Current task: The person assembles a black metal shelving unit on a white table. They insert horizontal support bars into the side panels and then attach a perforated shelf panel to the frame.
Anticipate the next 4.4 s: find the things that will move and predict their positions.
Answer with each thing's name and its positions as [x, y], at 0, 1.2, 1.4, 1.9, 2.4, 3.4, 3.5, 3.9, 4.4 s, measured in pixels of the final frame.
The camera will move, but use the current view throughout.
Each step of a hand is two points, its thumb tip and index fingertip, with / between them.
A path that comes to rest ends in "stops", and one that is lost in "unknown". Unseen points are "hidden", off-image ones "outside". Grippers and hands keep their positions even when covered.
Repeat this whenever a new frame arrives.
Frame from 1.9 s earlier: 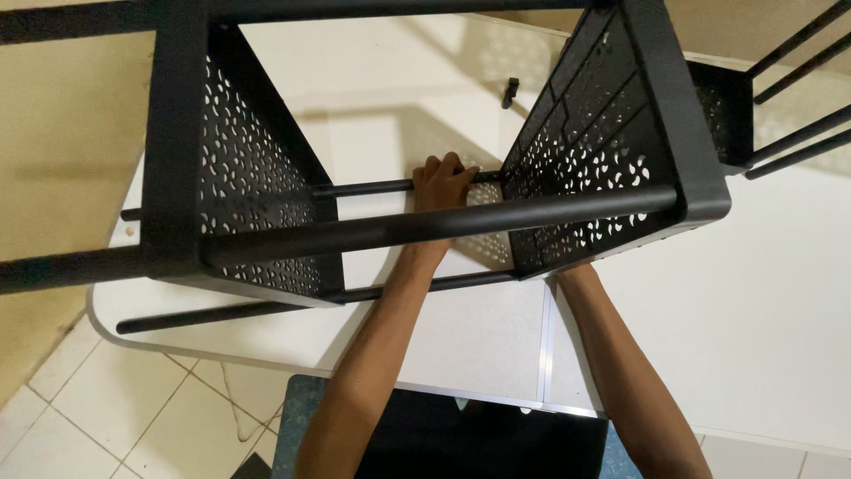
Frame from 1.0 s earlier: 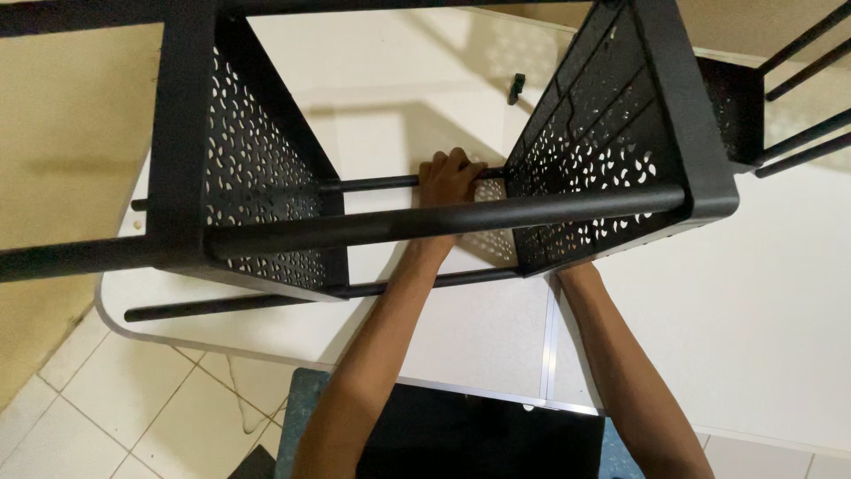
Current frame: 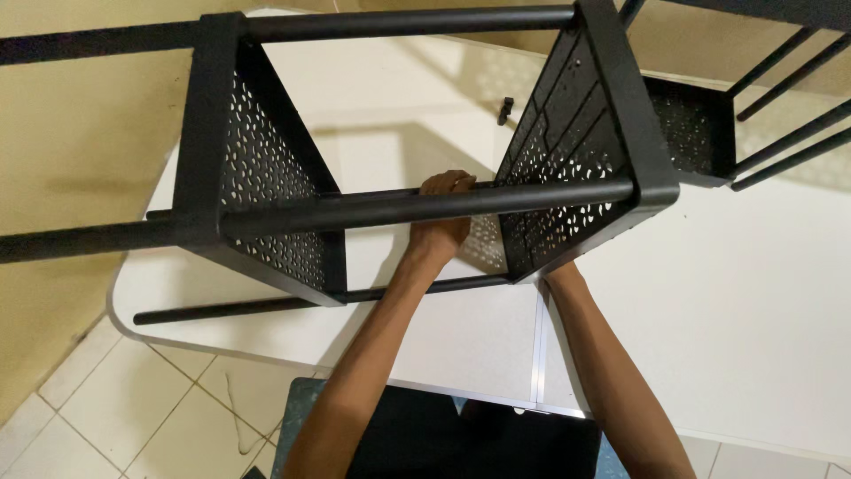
black shelving unit with two perforated trays: [386, 162] [371, 153] [372, 152] [372, 151] [369, 153] [377, 170] [381, 174] [374, 184] [343, 170]
left hand: [463, 197]/[471, 180] [570, 198]/[575, 165] [557, 197]/[578, 168] [576, 201]/[581, 157] [556, 201]/[577, 165] [442, 270]/[405, 240] [453, 285]/[414, 257] [429, 304]/[410, 286] [406, 292]/[395, 279]
right hand: [521, 214]/[521, 193] [712, 126]/[613, 56] [714, 130]/[617, 55] [661, 131]/[594, 73] [646, 138]/[585, 80] [609, 195]/[637, 94] [626, 216]/[655, 108] [554, 270]/[595, 190] [506, 264]/[507, 236]

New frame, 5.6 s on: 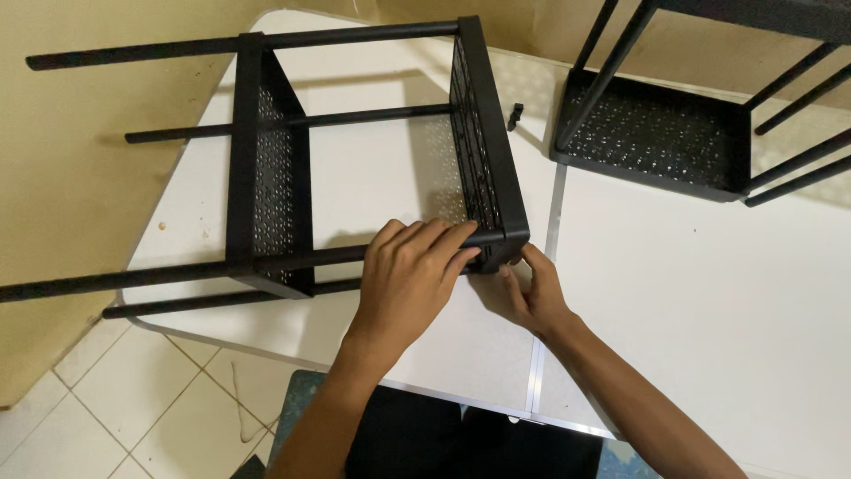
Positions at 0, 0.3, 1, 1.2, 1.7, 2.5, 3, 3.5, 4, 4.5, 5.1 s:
black shelving unit with two perforated trays: [339, 166] [339, 165] [334, 167] [334, 167] [335, 170] [338, 167] [313, 174] [311, 172] [307, 153] [341, 145] [355, 144]
left hand: [475, 252]/[469, 225] [474, 249]/[470, 226] [476, 247]/[474, 224] [462, 252]/[459, 222] [431, 255]/[399, 252] [219, 268]/[187, 260] [23, 297]/[76, 259] [114, 251]/[167, 280] [146, 282]/[179, 297] [245, 279]/[198, 296] [304, 284]/[246, 275]
right hand: [505, 264]/[500, 245] [506, 260]/[495, 248] [499, 271]/[499, 237] [493, 269]/[489, 247] [489, 281]/[496, 237] [515, 256]/[505, 246] [557, 183]/[559, 137] [514, 168]/[509, 142] [509, 187]/[518, 148] [511, 219]/[520, 198] [509, 229]/[513, 224]

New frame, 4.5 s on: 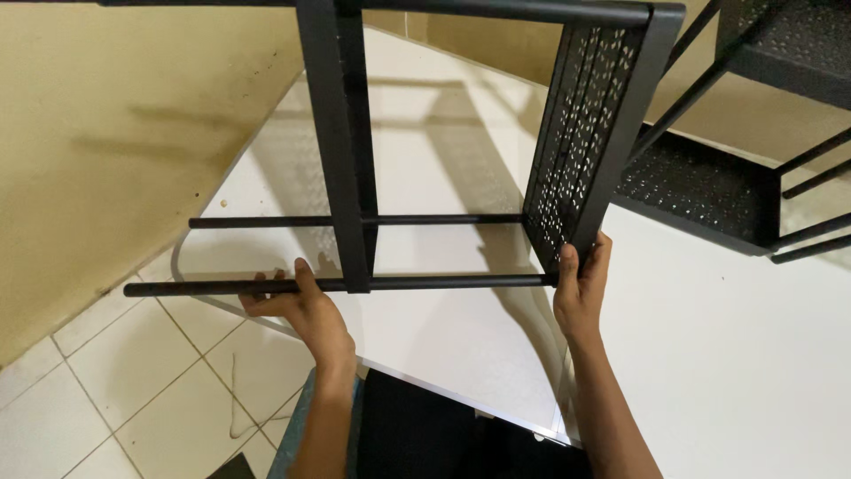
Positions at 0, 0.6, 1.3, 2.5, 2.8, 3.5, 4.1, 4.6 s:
black shelving unit with two perforated trays: [419, 153] [430, 154] [429, 161] [426, 170] [423, 169] [421, 162] stops
left hand: [304, 268]/[252, 278] [362, 281]/[304, 264] [392, 290]/[374, 270] [521, 272]/[516, 259] [528, 275]/[508, 260] [527, 276]/[509, 260] [524, 273]/[517, 257] [525, 276]/[518, 261]
right hand: [569, 247]/[578, 228] [561, 256]/[563, 252] [549, 260]/[567, 232] [551, 262]/[554, 234] [547, 275]/[551, 245] [562, 276]/[552, 269] stops

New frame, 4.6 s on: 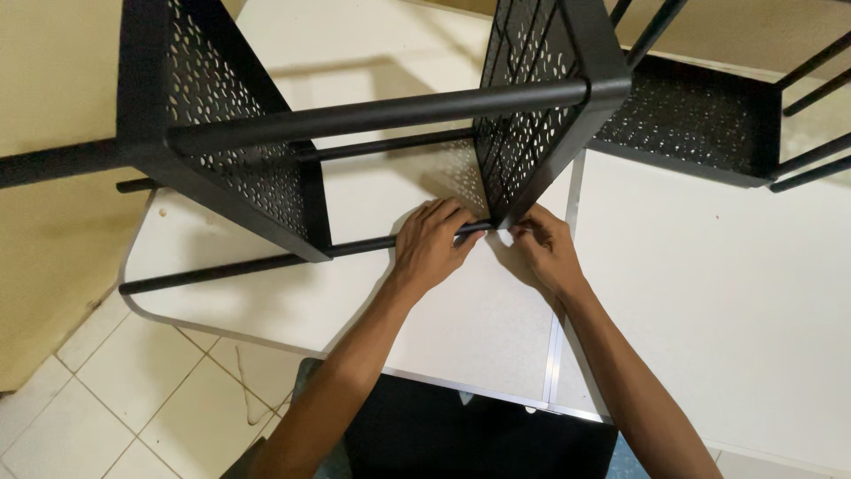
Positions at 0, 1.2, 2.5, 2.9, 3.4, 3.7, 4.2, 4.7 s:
left hand: [481, 236]/[472, 222] [479, 238]/[475, 226] [452, 245]/[434, 233] [481, 244]/[457, 231] [470, 246]/[463, 232] [471, 245]/[468, 232] stops
right hand: [523, 232]/[508, 221] [516, 228]/[512, 227] [509, 232]/[505, 227] [505, 233]/[504, 224] [529, 237]/[519, 229] [524, 237]/[515, 226] [534, 235]/[532, 229] [513, 234]/[507, 222]

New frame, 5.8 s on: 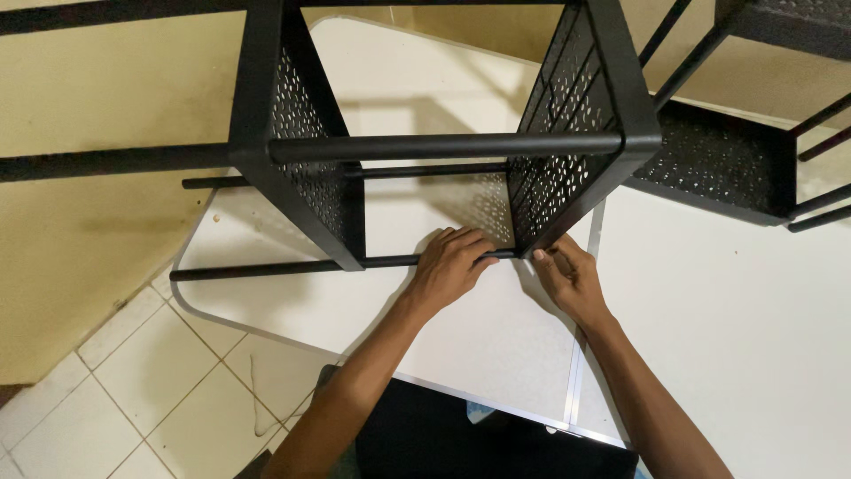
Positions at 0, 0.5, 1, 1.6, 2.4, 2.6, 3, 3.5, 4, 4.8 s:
left hand: [496, 262]/[487, 254] [484, 265]/[480, 254] [494, 263]/[489, 250] [494, 266]/[486, 255] [492, 270]/[486, 257] [489, 268]/[481, 254] [485, 269]/[478, 258] [491, 270]/[487, 258] [484, 271]/[478, 260] [361, 292]/[350, 305]
right hand: [537, 252]/[530, 247] [532, 259]/[526, 252] [535, 254]/[532, 250] [528, 265]/[523, 252] [526, 265]/[522, 251] [526, 263]/[523, 248] [534, 263]/[529, 251] [524, 268]/[525, 247] [526, 262]/[531, 249] [532, 261]/[546, 233]

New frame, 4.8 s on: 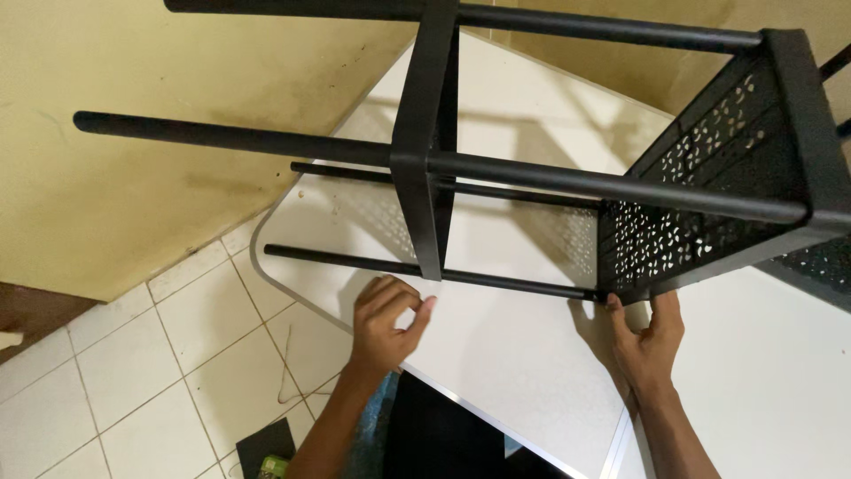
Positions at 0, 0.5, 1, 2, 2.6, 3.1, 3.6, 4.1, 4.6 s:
left hand: [433, 295]/[421, 306] [411, 282]/[407, 270] [415, 278]/[413, 266] [401, 280]/[395, 263] [426, 283]/[418, 266] stops
right hand: [610, 297]/[632, 271] [626, 307]/[674, 304] [455, 284]/[454, 263] [455, 285]/[451, 269] [460, 287]/[455, 269] [480, 304]/[473, 267] stops

